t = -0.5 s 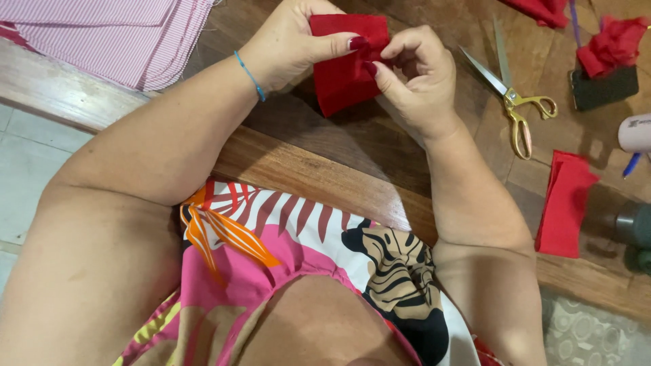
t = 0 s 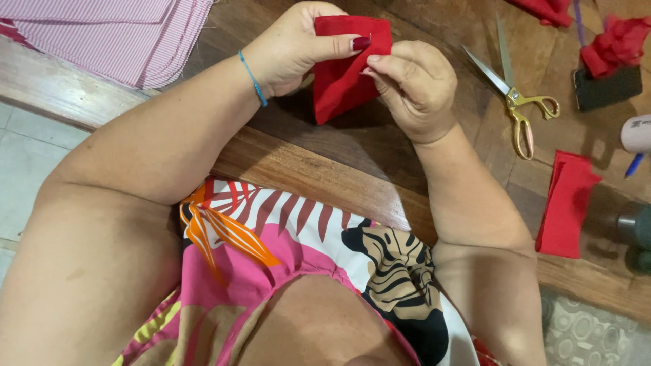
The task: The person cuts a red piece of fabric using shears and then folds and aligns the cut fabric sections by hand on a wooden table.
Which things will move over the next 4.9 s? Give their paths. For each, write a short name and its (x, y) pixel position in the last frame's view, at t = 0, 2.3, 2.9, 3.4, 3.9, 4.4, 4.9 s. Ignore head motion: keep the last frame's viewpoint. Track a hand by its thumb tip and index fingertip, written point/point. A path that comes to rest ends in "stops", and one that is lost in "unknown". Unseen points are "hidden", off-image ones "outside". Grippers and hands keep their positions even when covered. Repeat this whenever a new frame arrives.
red fabric rectangle: (348, 69) (372, 103) (380, 98) (351, 95) (355, 86) (356, 98) (355, 97)
red fabric rectangle: (348, 63) (362, 95) (368, 92) (337, 86) (305, 79) (271, 73) (257, 55)
left hand: (359, 43)/(357, 40) (368, 114)/(362, 97) (370, 119)/(363, 100) unknown
right hand: (368, 69)/(370, 59) (396, 101)/(380, 90) (390, 108)/(384, 81) (377, 101)/(374, 69) (393, 106)/(386, 74) (404, 118)/(388, 92) (404, 114)/(387, 92)

